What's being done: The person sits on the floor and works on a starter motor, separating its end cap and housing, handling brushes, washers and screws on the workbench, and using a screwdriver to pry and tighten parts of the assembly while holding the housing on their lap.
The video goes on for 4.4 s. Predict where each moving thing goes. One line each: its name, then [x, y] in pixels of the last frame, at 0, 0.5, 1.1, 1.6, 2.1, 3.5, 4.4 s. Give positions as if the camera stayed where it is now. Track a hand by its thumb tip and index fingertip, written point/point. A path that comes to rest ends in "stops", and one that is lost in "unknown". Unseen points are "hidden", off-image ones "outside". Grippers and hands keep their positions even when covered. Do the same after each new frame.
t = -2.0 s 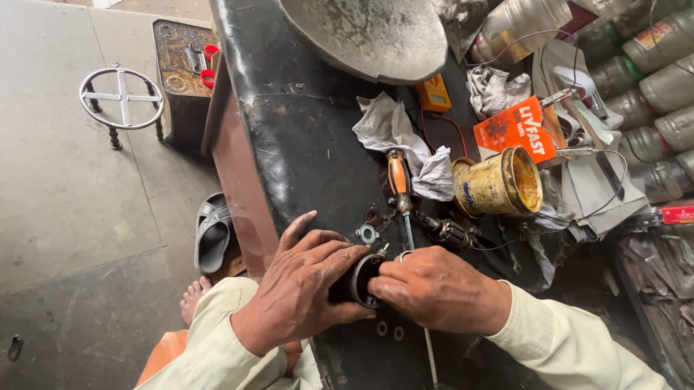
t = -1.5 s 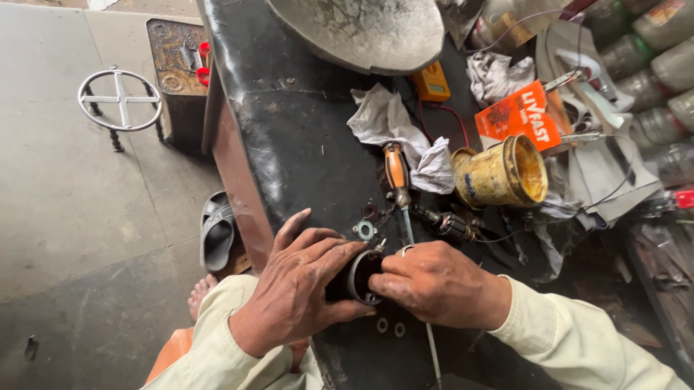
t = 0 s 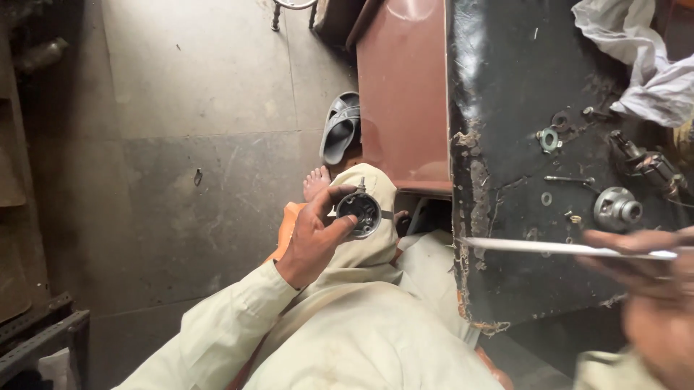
round metal starter motor end cap: [358, 214] [342, 196] [345, 196] [345, 197] [345, 199] [351, 202] [354, 208]
long orange-handled screwdriver: [640, 253] [571, 162] [512, 139] [510, 140] [498, 167] [502, 231] [516, 251]
left hand: [354, 220]/[357, 192] [349, 203]/[344, 178] [349, 203]/[343, 176] [349, 204]/[344, 177] [348, 205]/[347, 180] [343, 202]/[351, 184] [347, 206]/[357, 188]
right hand: [677, 245]/[656, 230] [474, 174]/[473, 166] [420, 168]/[417, 162] [418, 170]/[414, 165] [408, 190]/[405, 180] [440, 232]/[437, 211] [457, 240]/[461, 223]

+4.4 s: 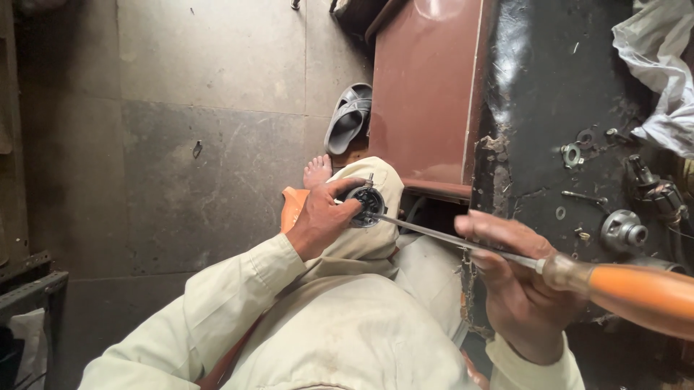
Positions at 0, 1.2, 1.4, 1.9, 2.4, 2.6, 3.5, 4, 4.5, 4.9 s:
round metal starter motor end cap: [365, 206] [367, 207] [363, 208] [365, 213] [374, 209] [373, 211] [398, 215] [396, 213] stops
long orange-handled screwdriver: [537, 265] [526, 288] [516, 284] [689, 359] [553, 220] [530, 217] [531, 207] [536, 214] stops
dark flat washer: [586, 136] [586, 136] [586, 136] [586, 136] [586, 136] [586, 136] [586, 136] [586, 136] [604, 142] [618, 147]
left hand: [359, 203]/[370, 186] [358, 206]/[366, 188] [353, 208]/[363, 189] [352, 213]/[360, 192] [357, 211]/[360, 184] [355, 216]/[359, 184] [384, 227]/[379, 185] stops
right hand: [478, 248]/[484, 232] [462, 260]/[459, 245] [448, 257]/[451, 246] [659, 339]/[648, 313] [582, 252]/[589, 241] [554, 248]/[570, 236] [552, 230]/[565, 241] [606, 184]/[605, 180] [602, 169]/[602, 151] [643, 149]/[641, 140]

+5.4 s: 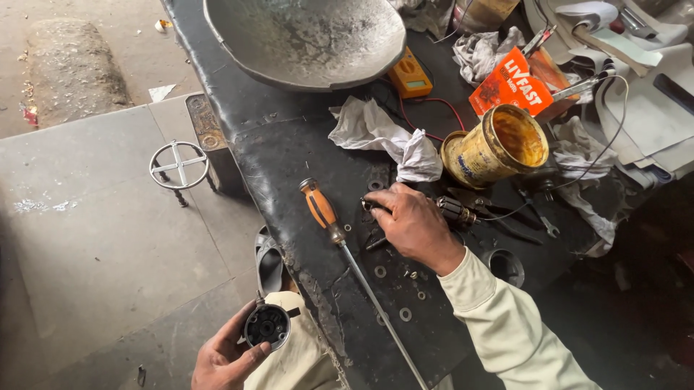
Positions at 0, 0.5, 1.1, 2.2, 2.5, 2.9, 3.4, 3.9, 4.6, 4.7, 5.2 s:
round metal starter motor end cap: [267, 326] [259, 327] [288, 332] [364, 307] [362, 312] stops
carbon brush with copper lead: [369, 205] [380, 200] [429, 248] [434, 284] [429, 291] [446, 307] outside [362, 340] [374, 353] [375, 354] [370, 338]
small screw: hidden hidden hidden [410, 277] [410, 277] [410, 277] [410, 277] [400, 305] [384, 347] [384, 347] [380, 333]
left hand: [264, 344]/[255, 307] [256, 346]/[248, 307] [289, 362]/[276, 292] [358, 337]/[347, 267] [353, 344]/[341, 269] [327, 342]/[314, 291] outside [361, 354]/[364, 346] [373, 367]/[372, 350] [376, 372]/[374, 354] [374, 386]/[376, 364]
right hand: [373, 210]/[371, 196] [383, 199]/[381, 201] [433, 256]/[424, 249] [449, 289]/[435, 273] [447, 289]/[436, 278] [457, 310]/[449, 299] outside/[407, 384] [408, 276]/[409, 269] [394, 357]/[388, 344] [392, 354]/[387, 342] [391, 371]/[390, 358]

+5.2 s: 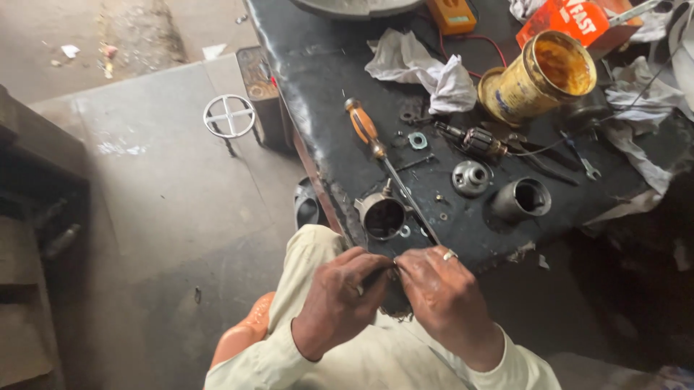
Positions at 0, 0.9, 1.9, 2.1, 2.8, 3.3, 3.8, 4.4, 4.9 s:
round metal starter motor end cap: [382, 216] [380, 215] [359, 251] [354, 256] [314, 302] [302, 303] [303, 301] [301, 303] [296, 302]
carbon brush with copper lead: [386, 245] [381, 221] [354, 251] [347, 255] [391, 274] [305, 290] [300, 294] hidden hidden
small screw: [396, 243] [389, 216] hidden hidden [383, 269] [307, 287] hidden hidden hidden
left hand: [386, 280]/[389, 263] [384, 244]/[365, 192] [347, 281]/[366, 225] [343, 286]/[363, 231] [295, 327]/[334, 278] [281, 304]/[320, 279] [286, 305]/[316, 275] [294, 305]/[315, 283] [294, 296]/[311, 288]
right hand: [403, 271]/[402, 256] [394, 222]/[395, 210] [363, 245]/[350, 234] [358, 251]/[345, 240] [390, 271]/[383, 262] [314, 288]/[308, 281] [307, 295]/[300, 286] [306, 297]/[297, 285] [311, 301]/[295, 285]

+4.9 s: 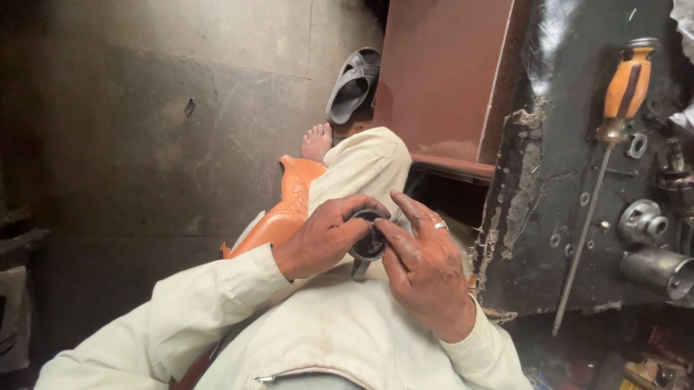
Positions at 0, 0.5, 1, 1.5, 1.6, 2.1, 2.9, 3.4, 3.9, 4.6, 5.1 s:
long orange-handled screwdriver: [600, 175] [600, 175] [600, 175] [596, 177] [604, 175] [637, 274] [592, 274] [578, 278] [569, 292] [553, 310] [552, 340]
left hand: [366, 226]/[385, 226] [366, 230]/[385, 223] [370, 228]/[384, 218] [363, 225]/[379, 209] [362, 224]/[379, 207] stops
right hand: [389, 246]/[381, 219] [394, 247]/[378, 221] [394, 241]/[387, 218] [583, 237]/[598, 230] [584, 237]/[594, 234] [636, 282]/[635, 264] [463, 244]/[472, 232] [457, 244]/[466, 233] [451, 253]/[466, 234] [442, 257]/[458, 242] [448, 272]/[461, 259]

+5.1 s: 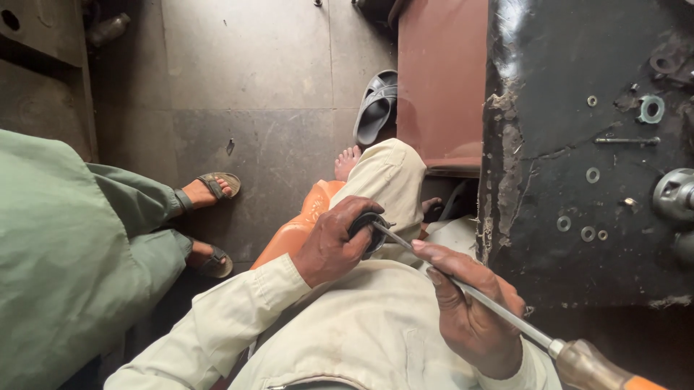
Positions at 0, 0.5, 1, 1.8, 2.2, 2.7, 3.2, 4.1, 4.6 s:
long orange-handled screwdriver: [537, 336] [537, 349] [538, 348] [535, 348] [534, 344] [541, 340] [544, 336] [552, 342] [586, 366]
right hand: [430, 270]/[441, 255] [429, 278]/[440, 265] [433, 279]/[441, 265] [436, 278]/[443, 265] [429, 275]/[440, 263] [435, 275]/[444, 262] [440, 274]/[448, 262] [442, 279]/[451, 263] [468, 294]/[478, 279]

